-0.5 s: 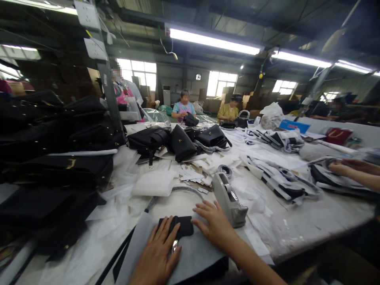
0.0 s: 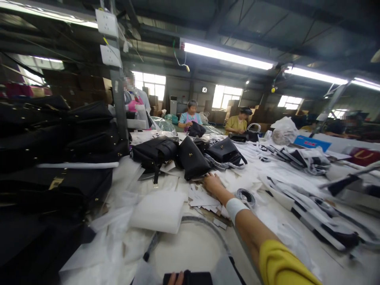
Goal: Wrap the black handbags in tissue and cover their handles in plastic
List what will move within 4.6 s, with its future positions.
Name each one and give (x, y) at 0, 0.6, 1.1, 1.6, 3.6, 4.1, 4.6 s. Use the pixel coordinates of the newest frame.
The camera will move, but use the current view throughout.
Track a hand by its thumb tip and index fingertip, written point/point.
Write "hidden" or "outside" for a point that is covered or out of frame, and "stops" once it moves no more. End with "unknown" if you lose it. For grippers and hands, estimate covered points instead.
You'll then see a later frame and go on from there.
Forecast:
white rectangular foam pad: hidden (211, 224) outside outside outside outside outside
long white foam tube: outside outside outside outside outside (289, 202) outside
right hand: (202, 183)/(202, 179) (205, 212)/(198, 204) outside outside unknown

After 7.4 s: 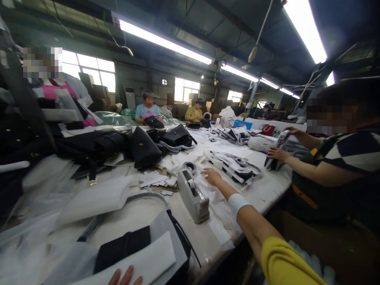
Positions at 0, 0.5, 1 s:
translucent plastic strip: hidden (212, 153) (203, 165)
right hand: (202, 173)/(203, 170) (212, 142)/(213, 142) (205, 162)/(200, 160)

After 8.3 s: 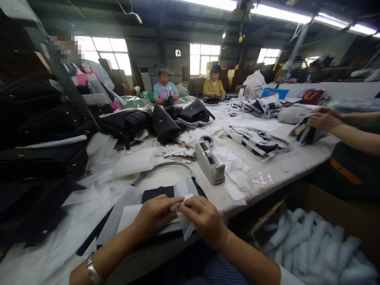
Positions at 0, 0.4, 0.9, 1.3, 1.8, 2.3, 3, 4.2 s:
black handbag with tissue wrap: (157, 209) (155, 213) (152, 216) (154, 216) (152, 216) (152, 218) (151, 214) (153, 213)
translucent plastic strip: (185, 207) (183, 207) (185, 207) (186, 217) (187, 233) (186, 207) (185, 201) (186, 199)
left hand: (174, 211)/(182, 198) (171, 212)/(184, 210) (172, 217)/(184, 213) (174, 230)/(189, 228) (180, 236)/(187, 235) (175, 228)/(188, 215) (173, 221)/(185, 208) (172, 220)/(181, 207)
right hand: (186, 211)/(178, 208) (197, 226)/(191, 214) (195, 224)/(190, 206) (196, 223)/(190, 208) (195, 231)/(191, 213) (193, 226)/(186, 211) (191, 221)/(188, 210) (191, 215)/(190, 212)

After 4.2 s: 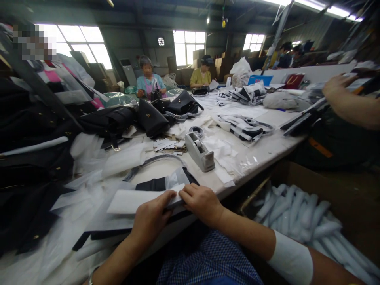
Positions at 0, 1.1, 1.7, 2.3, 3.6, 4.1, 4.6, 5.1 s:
black handbag with tissue wrap: (145, 204) (145, 206) (147, 207) (144, 204) (142, 199) (143, 200) (146, 197) (149, 197)
translucent plastic strip: (177, 187) (181, 192) (182, 196) (181, 210) (196, 226) (197, 222) (191, 208) (173, 178)
left hand: (165, 208)/(173, 196) (174, 219)/(181, 203) (174, 219)/(180, 204) (174, 214)/(174, 197) (166, 197)/(166, 180) (168, 203)/(174, 189) (169, 205)/(178, 193) (173, 202)/(179, 194)
right hand: (183, 201)/(182, 198) (220, 204)/(218, 198) (199, 217)/(193, 213) (192, 221)/(190, 207) (199, 232)/(198, 233) (205, 244)/(205, 242) unknown

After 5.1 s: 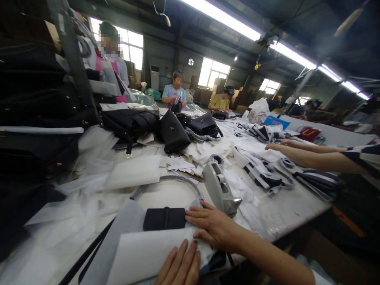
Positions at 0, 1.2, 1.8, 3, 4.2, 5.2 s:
black handbag with tissue wrap: (159, 245) (160, 245) (160, 244) (162, 254) (162, 215) (166, 260)
white rectangular foam pad: (156, 253) (159, 254) (158, 255) (159, 254) (177, 197) (164, 262)
translucent plastic strip: (195, 226) (196, 230) (195, 232) outside (206, 275) outside
left hand: (193, 269)/(199, 255) (189, 275)/(199, 255) (189, 275)/(200, 255) (189, 273)/(200, 250) (190, 211)/(182, 187) (193, 280)/(206, 262)
right hand: (193, 236)/(183, 220) (189, 214)/(188, 211) (192, 216)/(186, 214) outside outside outside

